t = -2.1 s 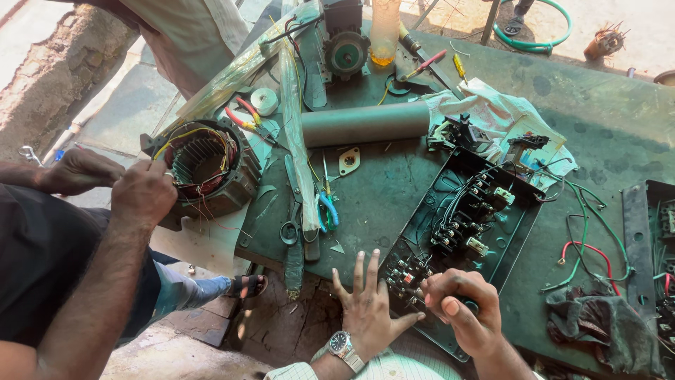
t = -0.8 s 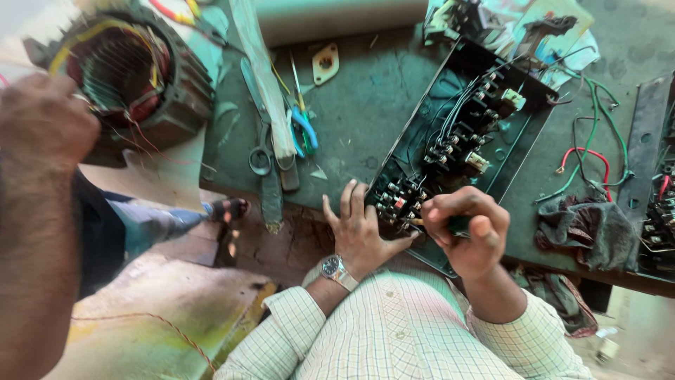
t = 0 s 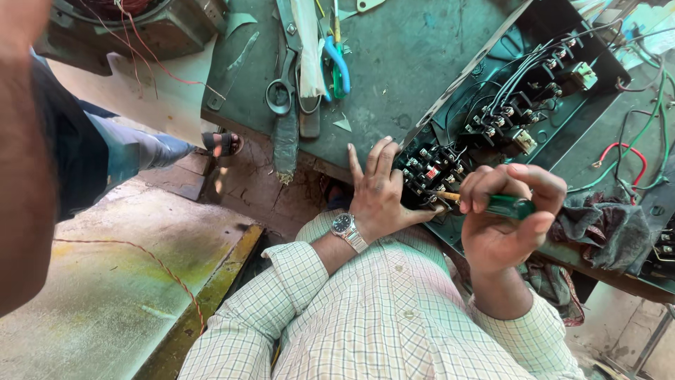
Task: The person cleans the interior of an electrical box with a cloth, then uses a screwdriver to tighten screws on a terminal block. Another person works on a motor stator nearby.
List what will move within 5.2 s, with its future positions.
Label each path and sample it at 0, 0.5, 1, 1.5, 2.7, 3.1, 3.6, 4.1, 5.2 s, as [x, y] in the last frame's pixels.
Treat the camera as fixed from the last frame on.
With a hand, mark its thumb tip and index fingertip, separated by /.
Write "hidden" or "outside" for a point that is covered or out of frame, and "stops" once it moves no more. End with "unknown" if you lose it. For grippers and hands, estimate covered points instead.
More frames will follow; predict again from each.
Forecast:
green-handled screwdriver: [494, 204] [458, 217] [460, 220] [468, 224] [478, 209] [475, 212] [466, 217] [470, 223] [481, 242]
right hand: [547, 223]/[512, 176] [484, 251]/[464, 203] [469, 237]/[476, 214] [469, 238]/[482, 218] [480, 213]/[493, 185] [484, 217]/[492, 198] [475, 224]/[466, 211] [472, 236]/[458, 229] [490, 261]/[479, 254]

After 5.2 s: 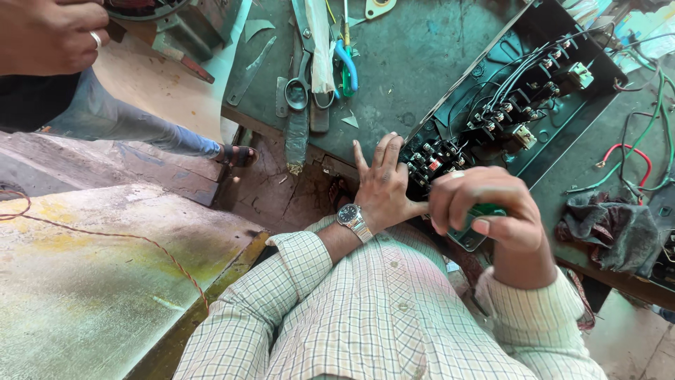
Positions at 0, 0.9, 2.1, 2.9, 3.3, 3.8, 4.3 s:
left hand: [438, 206]/[399, 176] [518, 214]/[520, 177] [508, 227]/[510, 171] [512, 228]/[521, 208] [497, 209]/[505, 161] [494, 206]/[518, 188] [510, 217]/[516, 205]
right hand: [485, 228]/[476, 228] [450, 206]/[426, 198] [423, 205]/[403, 198] [434, 209]/[418, 180] [424, 206]/[430, 217] [418, 211]/[399, 192] [426, 206]/[426, 182]

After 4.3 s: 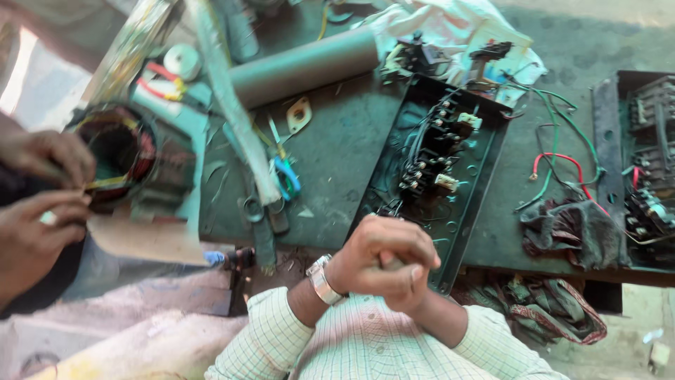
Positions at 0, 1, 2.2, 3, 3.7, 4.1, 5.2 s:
green-handled screwdriver: hidden [402, 238] [393, 250] [396, 241] [391, 244] [413, 255] [424, 228]
left hand: [420, 274]/[426, 260] [394, 267]/[363, 219] [392, 265]/[363, 222] [392, 264]/[364, 222] [391, 264]/[364, 223] [375, 255]/[358, 226] [431, 239]/[435, 240]
right hand: [388, 268]/[381, 248] [439, 211]/[433, 229] [396, 259]/[401, 236] [410, 240]/[406, 223] [404, 235]/[393, 230] [411, 267]/[427, 265] [413, 233]/[409, 223]

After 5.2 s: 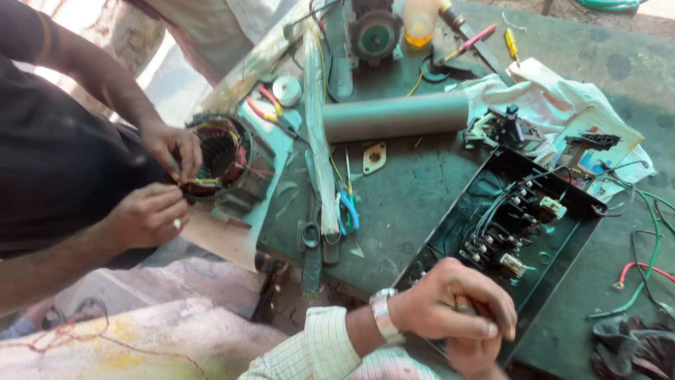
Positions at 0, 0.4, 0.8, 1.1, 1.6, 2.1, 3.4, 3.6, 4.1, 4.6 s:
left hand: [489, 334]/[493, 336] [494, 345]/[512, 319] [431, 314]/[443, 273] [447, 340]/[451, 288] [472, 360]/[472, 298] [471, 356]/[473, 298] [443, 334]/[441, 284] [441, 333]/[439, 283] [460, 347]/[456, 287] [493, 334]/[494, 310]
right hand: [463, 310]/[461, 298] [473, 296]/[468, 286] [465, 346]/[464, 349] [459, 320]/[454, 332] [454, 313]/[442, 299] [465, 323]/[454, 310] [471, 350]/[463, 349] [474, 326]/[464, 326] [464, 333]/[464, 341] [460, 324]/[456, 335]

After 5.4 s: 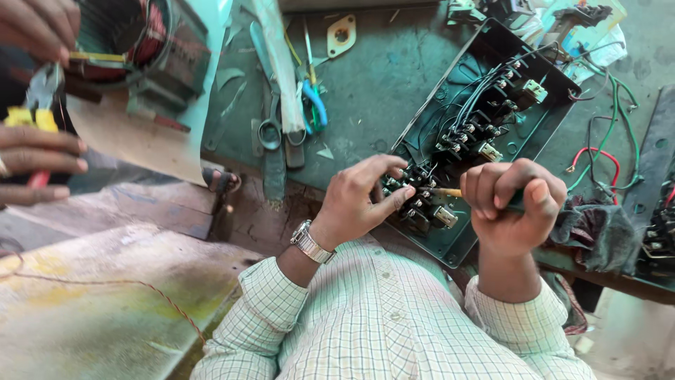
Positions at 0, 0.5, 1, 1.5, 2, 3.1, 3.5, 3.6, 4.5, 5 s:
green-handled screwdriver: [472, 195] [453, 192] [462, 187] [465, 187] [465, 201] [447, 194] [449, 187] [448, 189] [444, 190] [452, 191]
left hand: [412, 195]/[404, 165] [387, 196]/[384, 176] [384, 200]/[383, 181] [381, 201]/[383, 182] [381, 200]/[384, 181] [379, 200]/[382, 181] [379, 200]/[382, 181] [378, 200]/[382, 181] [379, 194]/[381, 179] [492, 233]/[479, 161]
right hand: [542, 188]/[501, 206] [502, 175]/[481, 192] [501, 168]/[483, 186] [507, 165]/[486, 186] [486, 204]/[457, 203] [456, 192]/[459, 173] [457, 184]/[465, 164] [455, 185]/[460, 163] [461, 189]/[448, 175] [452, 202]/[434, 202]

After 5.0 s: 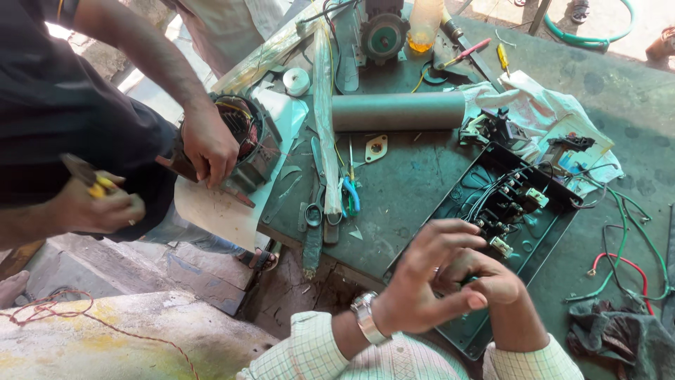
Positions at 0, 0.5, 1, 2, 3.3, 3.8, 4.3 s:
green-handled screwdriver: [466, 280] hidden hidden [459, 278] [450, 277] [458, 275] [467, 273]
left hand: [484, 305]/[473, 247] [494, 280]/[499, 258] [491, 301]/[498, 292] outside [152, 125]/[125, 94] [176, 120]/[154, 88] [263, 236]/[251, 228]
right hand: [465, 289]/[451, 289] [462, 304]/[448, 289] [452, 300]/[447, 296] [478, 251]/[472, 270] [474, 256]/[470, 275] [470, 262]/[468, 279] [503, 261]/[499, 277]

